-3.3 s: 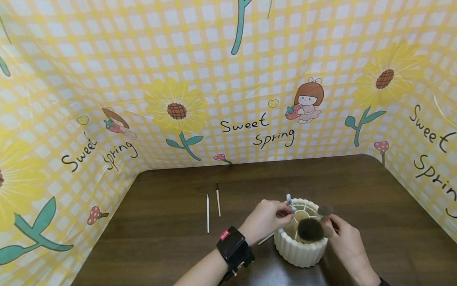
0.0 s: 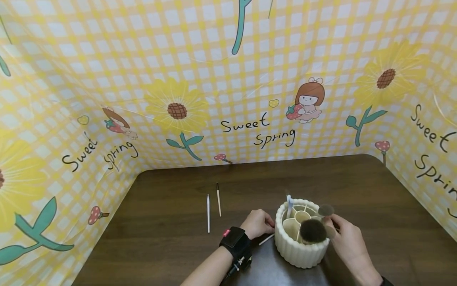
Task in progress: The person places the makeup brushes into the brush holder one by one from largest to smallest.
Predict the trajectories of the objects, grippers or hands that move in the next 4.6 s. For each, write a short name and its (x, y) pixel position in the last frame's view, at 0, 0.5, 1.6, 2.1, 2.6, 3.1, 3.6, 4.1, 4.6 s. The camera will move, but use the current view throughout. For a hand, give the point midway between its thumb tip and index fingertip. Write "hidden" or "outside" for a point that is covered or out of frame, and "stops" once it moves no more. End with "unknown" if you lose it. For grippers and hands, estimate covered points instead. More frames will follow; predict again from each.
slim beige makeup brush with dark tip: (272, 235) (272, 237) (272, 230) (273, 222) (274, 218) (275, 215) (263, 203) (268, 184) (280, 200)
left hand: (267, 229) (266, 232) (262, 230) (262, 224) (268, 217) (267, 216) (256, 196) (259, 179) (274, 196)

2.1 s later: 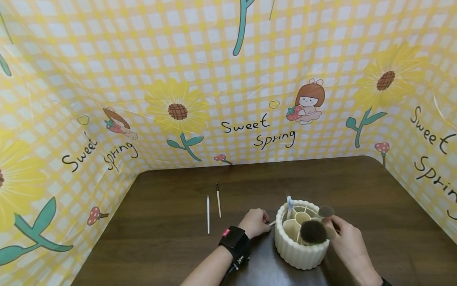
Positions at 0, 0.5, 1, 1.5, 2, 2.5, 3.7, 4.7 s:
slim beige makeup brush with dark tip: (273, 223) (274, 219) (275, 216) (263, 203) (268, 185) (281, 201) (293, 215) (293, 215)
left hand: (262, 225) (268, 218) (267, 217) (256, 197) (260, 180) (274, 197) (286, 214) (285, 214)

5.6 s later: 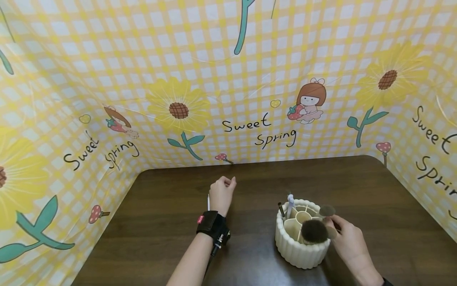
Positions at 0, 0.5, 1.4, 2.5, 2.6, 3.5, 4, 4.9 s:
slim beige makeup brush with dark tip: (220, 200) (220, 200) (219, 198) (248, 184) (253, 183) (295, 221) (298, 226) (299, 229)
left hand: (227, 181) (212, 191) (213, 198) (241, 181) (246, 182) (287, 224) (289, 227) (286, 230)

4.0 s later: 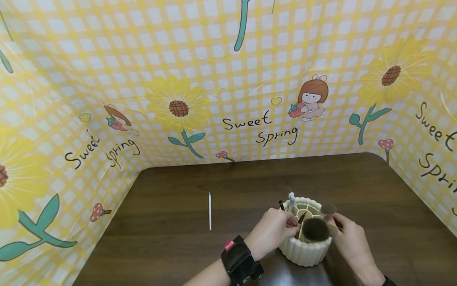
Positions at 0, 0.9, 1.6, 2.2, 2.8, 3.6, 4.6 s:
thin pale blue-white detail brush: (210, 211) (210, 211) (210, 211) (210, 211) (210, 211) (210, 211) (220, 197)
left hand: (290, 226) (287, 229) (285, 230) (279, 219) (225, 176) (204, 196) (213, 183)

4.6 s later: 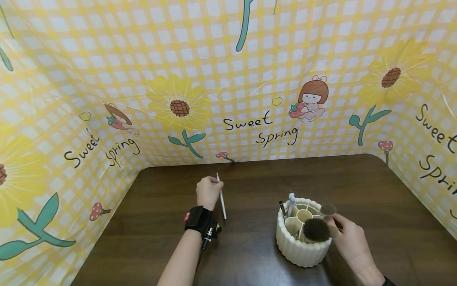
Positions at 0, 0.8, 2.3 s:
thin pale blue-white detail brush: (221, 196) (281, 198) (299, 224)
left hand: (213, 182) (271, 187) (292, 225)

